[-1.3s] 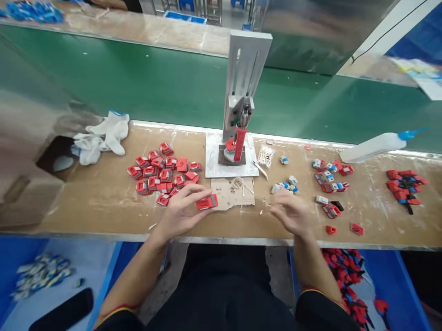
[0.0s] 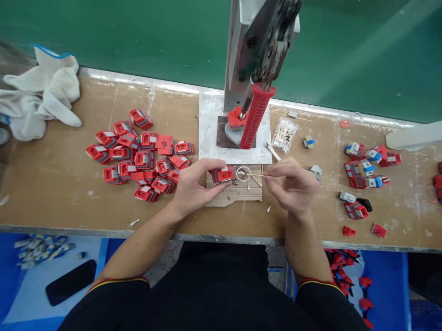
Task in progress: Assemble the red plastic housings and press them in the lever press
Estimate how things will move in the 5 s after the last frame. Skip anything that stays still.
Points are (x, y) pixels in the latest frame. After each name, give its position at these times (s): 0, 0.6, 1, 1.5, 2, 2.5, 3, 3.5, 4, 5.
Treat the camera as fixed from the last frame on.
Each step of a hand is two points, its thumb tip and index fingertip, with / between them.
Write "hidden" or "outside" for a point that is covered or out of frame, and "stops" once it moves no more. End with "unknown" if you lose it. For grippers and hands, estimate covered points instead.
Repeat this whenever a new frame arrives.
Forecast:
red plastic housing: (222, 175) (232, 187) (231, 186) (228, 182) stops
cotton swab: (261, 176) (246, 185) (248, 182) (253, 176) (257, 179) (241, 187) (246, 185) (255, 181) (246, 185) (246, 185)
left hand: (229, 180)/(226, 169) (243, 195)/(237, 181) (242, 193)/(237, 181) (237, 188)/(233, 177) (234, 185)/(233, 177) (235, 187)/(233, 178) (235, 186)/(233, 177) (235, 187)/(233, 178) (234, 186)/(233, 177) (232, 184)/(232, 176)
right hand: (265, 175)/(267, 180) (254, 184)/(259, 188) (256, 181)/(261, 186) (260, 175)/(263, 180) (264, 180)/(269, 184) (248, 187)/(254, 192) (252, 185)/(257, 189) (262, 182)/(269, 186) (255, 185)/(260, 189) (253, 185)/(258, 190)

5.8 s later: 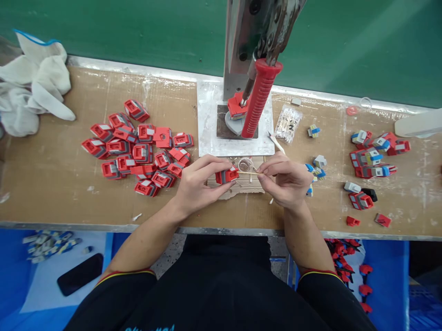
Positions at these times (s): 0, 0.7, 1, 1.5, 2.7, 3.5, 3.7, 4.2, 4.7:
red plastic housing: (227, 176) (228, 177) (227, 176) (227, 176) (229, 178) (224, 166) (225, 166) (221, 173) (225, 171)
cotton swab: (249, 173) (248, 174) (248, 175) (250, 177) (265, 172) (257, 171) stops
grey, yellow and blue plastic insert: hidden hidden hidden hidden hidden hidden (314, 178) (278, 166) (268, 170)
left hand: (235, 178)/(234, 168) (238, 180)/(236, 171) (236, 180)/(235, 169) (238, 180)/(235, 170) (239, 184)/(236, 172) (232, 179)/(222, 158) (231, 175)/(221, 157) (233, 185)/(224, 163) (229, 183)/(231, 161)
right hand: (256, 173)/(260, 179) (256, 174)/(260, 180) (255, 175)/(260, 182) (257, 176)/(262, 182) (272, 172)/(278, 177) (313, 177)/(312, 173) (300, 179)/(299, 168) (270, 179)/(278, 146) (264, 178)/(263, 156)

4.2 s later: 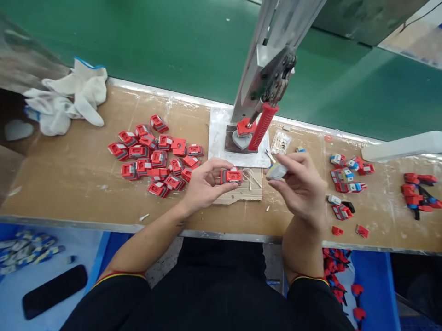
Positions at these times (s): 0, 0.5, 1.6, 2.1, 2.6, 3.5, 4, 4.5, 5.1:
red plastic housing: (231, 177) (234, 175) (234, 182) (230, 173) (243, 182) (250, 190) (233, 169) (235, 152) (235, 145)
grey, yellow and blue plastic insert: (276, 172) (269, 174) (245, 181) (239, 181) (246, 195) (252, 204) (234, 183) (237, 162) (235, 155)
red-handled press lever: (262, 127) (262, 127) (262, 127) (262, 127) (262, 127) (262, 127) (262, 127) (330, 120) outside
left hand: (241, 186)/(233, 169) (238, 185)/(239, 168) (239, 178)/(239, 173) (241, 192)/(232, 171) (246, 209)/(243, 173) (256, 218)/(252, 182) (237, 195)/(233, 164) (232, 167)/(242, 155) (233, 160)/(241, 146)
right hand: (270, 182)/(277, 157) (266, 181)/(266, 163) (241, 191)/(242, 179) (233, 186)/(239, 175) (277, 194)/(258, 171) (274, 184)/(245, 186) (291, 146)/(282, 138) unknown

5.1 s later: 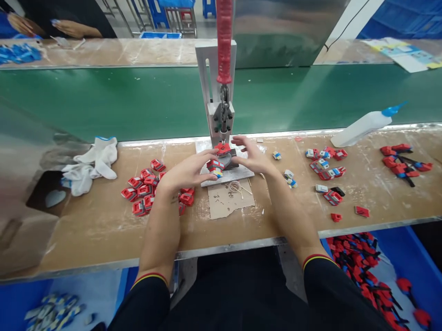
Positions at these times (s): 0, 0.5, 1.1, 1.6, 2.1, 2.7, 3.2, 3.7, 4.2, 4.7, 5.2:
red plastic housing: (215, 165) (210, 149) (220, 149) (223, 147) (222, 150) stops
cotton swab: (245, 189) (245, 189) (245, 189) (245, 189) (245, 189) (245, 189) (246, 190) (247, 190) (247, 191) (234, 188) (245, 178)
grey, yellow and blue plastic insert: (218, 173) (213, 156) (224, 159) (226, 158) (226, 160) (227, 160) hidden hidden hidden hidden hidden
red housing assembled with insert: (223, 150) (250, 143) (254, 127) (293, 131) stops
red-handled press lever: (224, 41) (224, 41) (224, 41) (226, 36) (241, 126) (234, 154) (225, 140) (225, 148) stops
red plastic housing: (186, 198) (186, 198) (186, 198) (186, 198) (186, 198) (186, 198) (186, 198) (186, 198) (199, 198) (211, 199) (219, 175)
left hand: (217, 177)/(220, 165) (214, 159)/(212, 145) (219, 160)/(219, 142) (223, 158)/(217, 143) stops
right hand: (233, 156)/(231, 141) (251, 140)/(248, 139) (254, 127)/(252, 114) (223, 30)/outside (217, 134)/(216, 115) (237, 162)/(220, 165) (184, 169)/(203, 172) (198, 182)/(212, 186) (238, 200)/(236, 190) (235, 183)/(234, 188) (251, 174)/(254, 175)

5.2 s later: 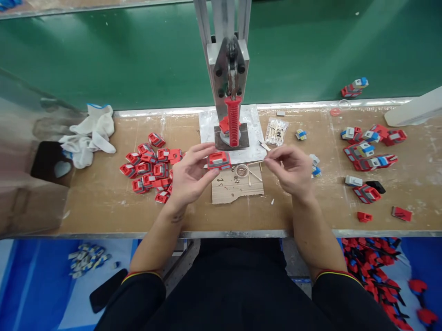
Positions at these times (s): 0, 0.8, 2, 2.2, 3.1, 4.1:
cotton swab: (256, 162) (244, 171) (242, 170) (244, 169) (251, 169) (241, 174)
red plastic housing: (218, 161) (230, 176) (229, 174) (229, 173) stops
left hand: (219, 173)/(213, 149) (233, 186)/(230, 171) (232, 184)/(229, 172) (231, 183)/(227, 171) stops
right hand: (263, 159)/(268, 160) (251, 167)/(260, 169) (247, 170)/(253, 172) (248, 169)/(253, 172) (254, 167)/(262, 170) (245, 172)/(253, 176)

